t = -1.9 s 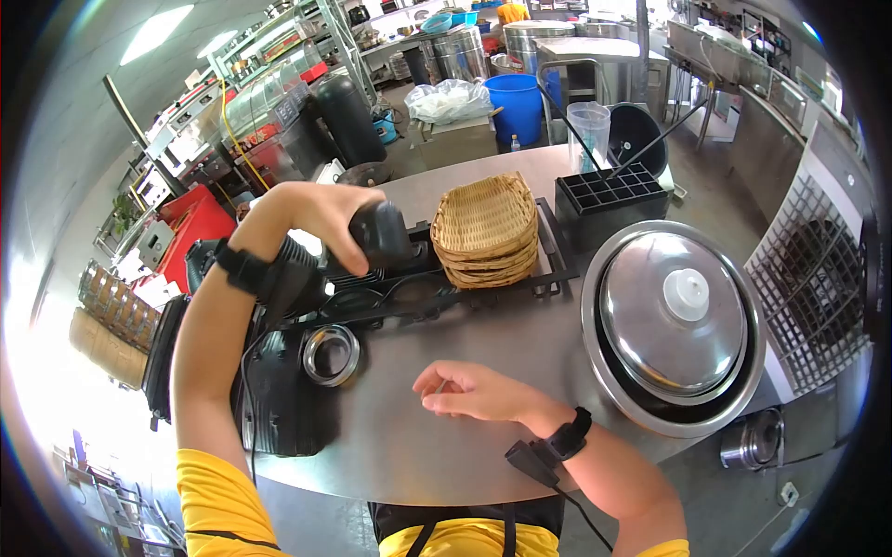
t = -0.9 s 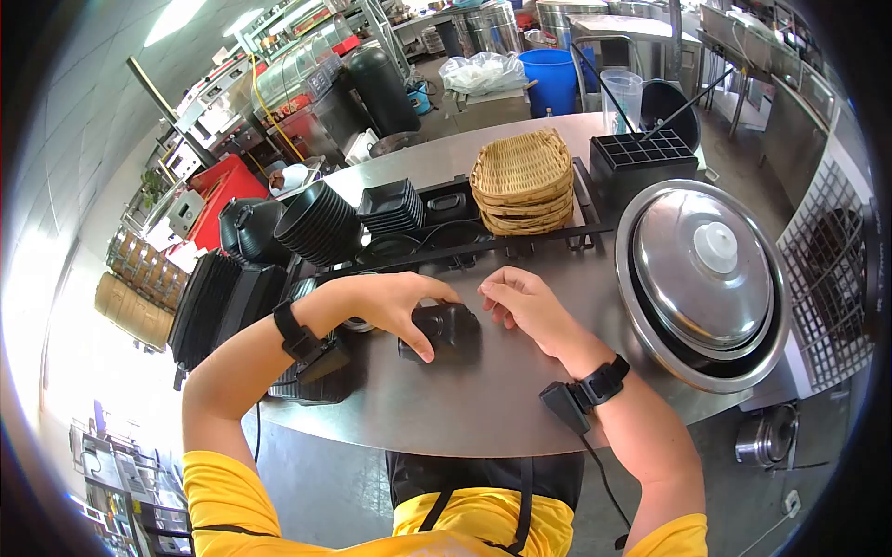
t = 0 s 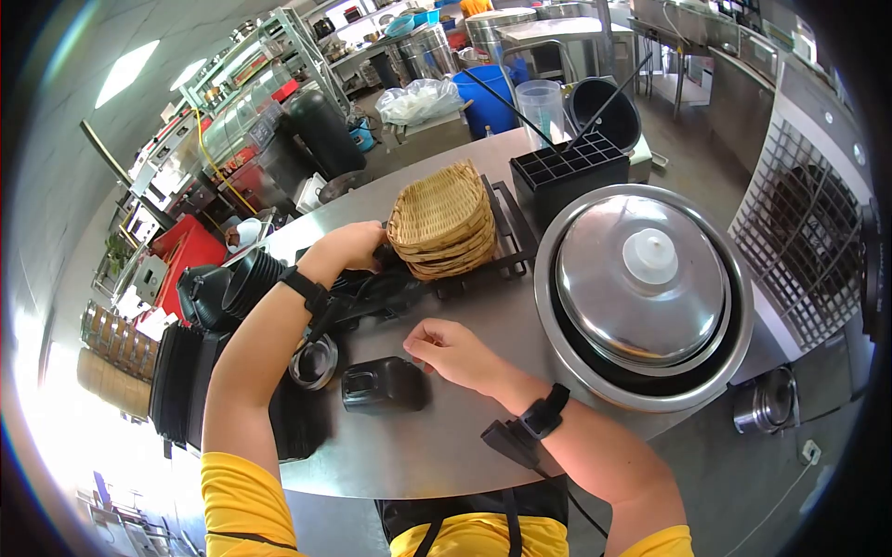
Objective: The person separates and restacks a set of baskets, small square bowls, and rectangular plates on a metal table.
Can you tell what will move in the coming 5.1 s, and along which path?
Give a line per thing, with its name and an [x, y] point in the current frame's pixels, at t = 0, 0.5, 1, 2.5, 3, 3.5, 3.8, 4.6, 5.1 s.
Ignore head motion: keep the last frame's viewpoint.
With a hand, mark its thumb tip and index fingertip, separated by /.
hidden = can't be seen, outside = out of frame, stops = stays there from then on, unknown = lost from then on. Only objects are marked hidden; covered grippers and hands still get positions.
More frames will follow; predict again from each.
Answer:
small black dish: [386, 255] [379, 248] [350, 394] [392, 440] [418, 434] [413, 435] [413, 435] hidden hidden
small black dish: hidden hidden hidden hidden hidden [354, 379] [357, 372] [393, 448] [391, 441]
left hand: [373, 270]/[391, 241] [370, 271]/[390, 235] [348, 405]/[381, 353] [387, 424]/[395, 417] [410, 419]/[415, 407] [379, 381]/[373, 349] [383, 376]/[376, 339] [397, 427]/[396, 421] [397, 421]/[403, 406]
right hand: [404, 343]/[407, 352] [405, 345]/[408, 353] [408, 346]/[410, 352] [406, 336]/[396, 345] [402, 375]/[391, 332] [408, 378]/[394, 332] [408, 370]/[396, 327] [437, 424]/[438, 408] [430, 413]/[425, 395]

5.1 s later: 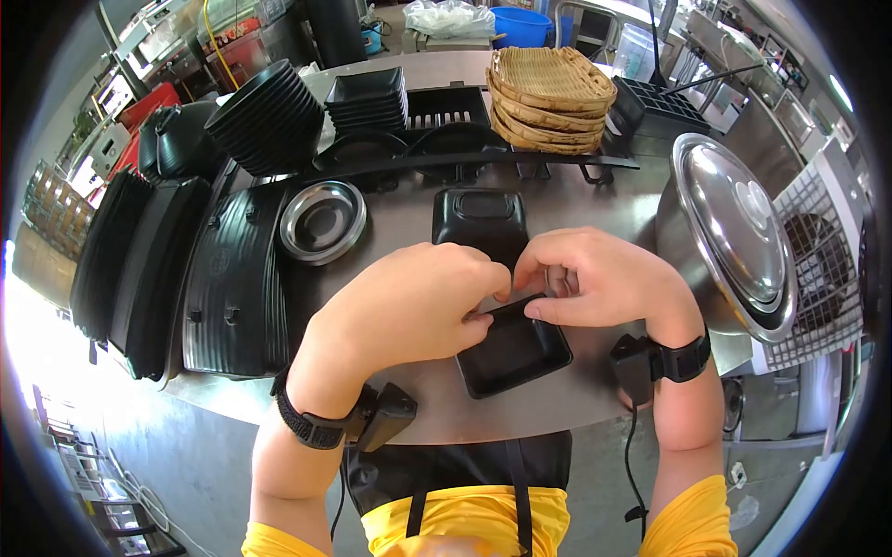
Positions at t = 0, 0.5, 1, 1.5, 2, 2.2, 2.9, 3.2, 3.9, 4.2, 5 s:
small black dish: [479, 216] [484, 224] [528, 272] [504, 353] [508, 349] [508, 349] [508, 349] [508, 349] hidden hidden hidden
small black dish: hidden hidden hidden [478, 219] [478, 219] [478, 219] [484, 224] [525, 267] [511, 348] stops
left hand: [478, 321]/[487, 300] [460, 259]/[479, 190] [481, 247]/[505, 194] [493, 317]/[502, 298] [511, 314]/[509, 300] [510, 318]/[507, 302] [469, 259]/[482, 191] [483, 235]/[498, 190] [487, 300]/[501, 267] [459, 268]/[467, 200] [469, 247]/[478, 180]
right hand: [535, 313]/[525, 287] [518, 262]/[507, 191] [544, 224]/[544, 228] [546, 307]/[552, 297] [530, 273]/[536, 266] [529, 265]/[526, 245] [514, 252]/[506, 187] [553, 210]/[568, 228] [534, 305]/[575, 292] [522, 255]/[515, 190] [521, 245]/[519, 182]

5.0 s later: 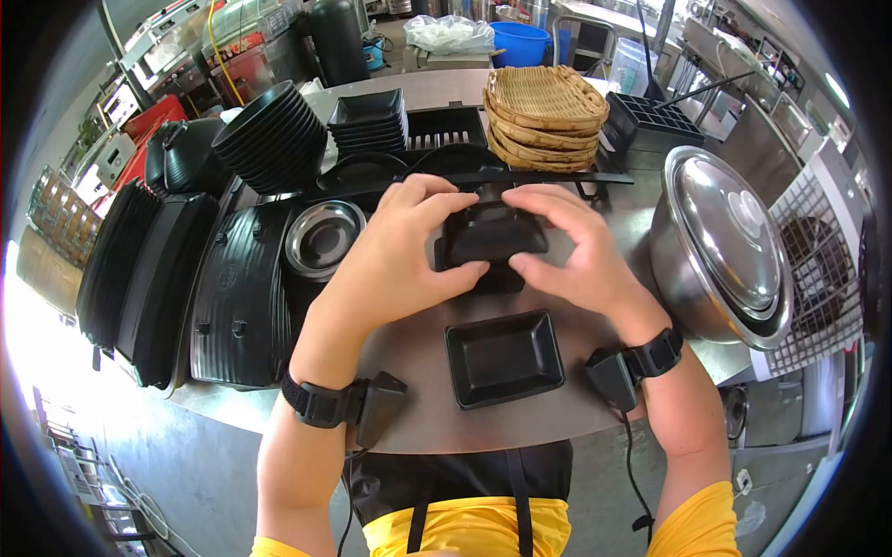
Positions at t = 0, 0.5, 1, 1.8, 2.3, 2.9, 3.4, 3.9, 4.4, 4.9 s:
stack of small black dishes: [488, 276] [488, 276] [488, 276] [488, 276] [488, 276] [488, 276] [480, 266] [507, 253] [511, 347] [518, 357]
small black dish: [491, 233] [513, 359] [515, 355] [507, 355] [507, 355] hidden hidden hidden hidden hidden
small black dish: hidden [479, 250] [479, 250] [481, 262] [516, 260] [511, 352] [509, 352] [509, 352] hidden hidden
left hand: [465, 265]/[474, 201] [479, 319]/[479, 307] [473, 339]/[483, 312] [466, 291]/[472, 227] [491, 243]/[490, 210] [461, 330]/[466, 308] [454, 303]/[466, 237] [462, 223]/[475, 213] [460, 297]/[495, 286] [485, 321]/[497, 298]
right hand: [515, 263]/[513, 202] [531, 323]/[530, 303] [522, 324]/[514, 308] [517, 270]/[507, 217] [541, 240]/[529, 216] [523, 317]/[511, 287] [515, 270]/[503, 235] [525, 238]/[516, 203] [528, 313]/[536, 295] [516, 304]/[496, 300]

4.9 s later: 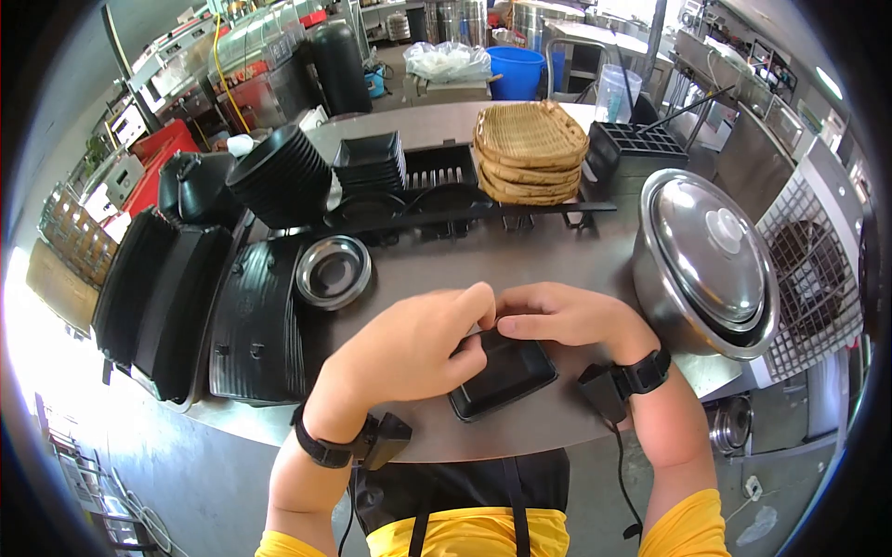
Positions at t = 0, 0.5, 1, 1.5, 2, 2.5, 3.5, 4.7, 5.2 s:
stack of small black dishes: [503, 375] [523, 373] [498, 352] [454, 196] [450, 130] [443, 156] [449, 152] [438, 160] [438, 160]
left hand: [470, 343]/[480, 323] [507, 417]/[513, 358] [450, 389]/[498, 328] [420, 264]/[434, 176] [431, 159]/[446, 105] [418, 181]/[435, 133] [428, 179]/[447, 147] [322, 168]/[334, 122] [249, 319]/[225, 275]
right hand: [498, 328]/[484, 324] [496, 316]/[495, 335] [496, 313]/[483, 334] [526, 247]/[482, 295] [507, 271]/[478, 314] [499, 279]/[479, 314] [495, 288]/[483, 321] [495, 295]/[484, 313] [495, 298]/[485, 311]

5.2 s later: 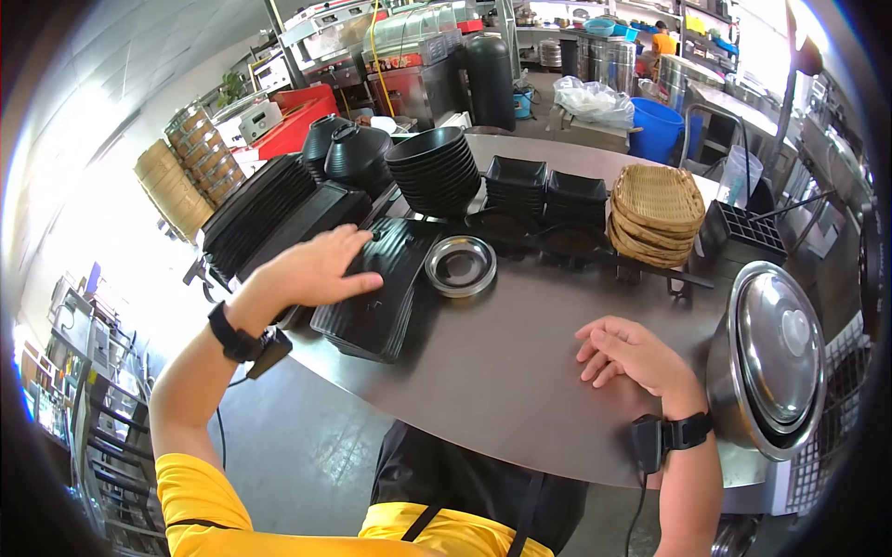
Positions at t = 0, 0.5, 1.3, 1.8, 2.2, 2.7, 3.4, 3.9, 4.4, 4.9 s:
curved black rectangular plate: [376, 285] [388, 286] [583, 371] [573, 361] [554, 348] [557, 345] [613, 365] stops
black rectangular plate: hidden hidden [376, 280] [376, 280] [376, 280] [376, 280] [383, 277] [565, 326] [569, 343] [573, 343]
left hand: [378, 278]/[364, 235] [407, 312]/[396, 246] [558, 352]/[582, 333] [511, 333]/[521, 309] [515, 311]/[527, 293] [515, 317]/[524, 295] [380, 317]/[379, 264] [529, 325]/[569, 303] [526, 302]/[540, 288] [526, 324]/[541, 296]
right hand: [593, 330]/[579, 341] [593, 332]/[581, 340] [634, 306]/[634, 299] [640, 334]/[643, 316] [630, 340]/[639, 322] [626, 327]/[634, 310] [624, 322]/[631, 312] [644, 307]/[646, 268] [623, 327]/[635, 314] [627, 327]/[637, 310]

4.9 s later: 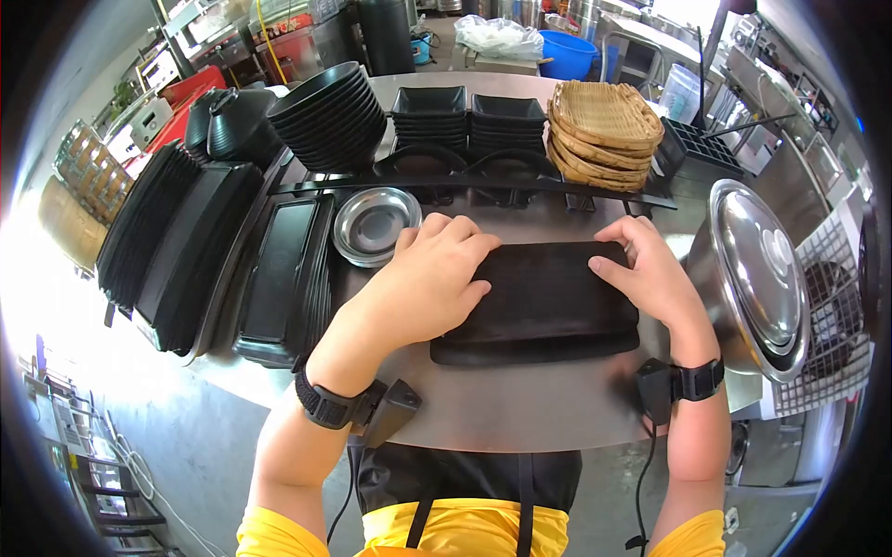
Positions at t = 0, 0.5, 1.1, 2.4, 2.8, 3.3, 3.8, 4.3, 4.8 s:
black rectangular plate: [282, 273] [282, 273] [293, 271] [540, 291] [540, 299] [533, 294] stops
black rectangular plate: hidden hidden hidden [287, 274] [287, 274] [287, 274] [292, 269] [557, 252] [548, 270]
left hand: [477, 283]/[488, 244] [451, 304]/[456, 232] [300, 314]/[289, 256] [480, 250]/[499, 237] [486, 277]/[505, 259] [381, 288]/[378, 251] [293, 321]/[270, 273] [489, 268]/[527, 241] [463, 227]/[469, 211]
right hand: [597, 265]/[604, 243] [601, 251]/[607, 238] [605, 243]/[607, 241] [615, 243]/[624, 244] [607, 261]/[613, 243] [608, 242]/[611, 242] [605, 243]/[609, 243] [653, 231]/[645, 177] [622, 248]/[621, 207]

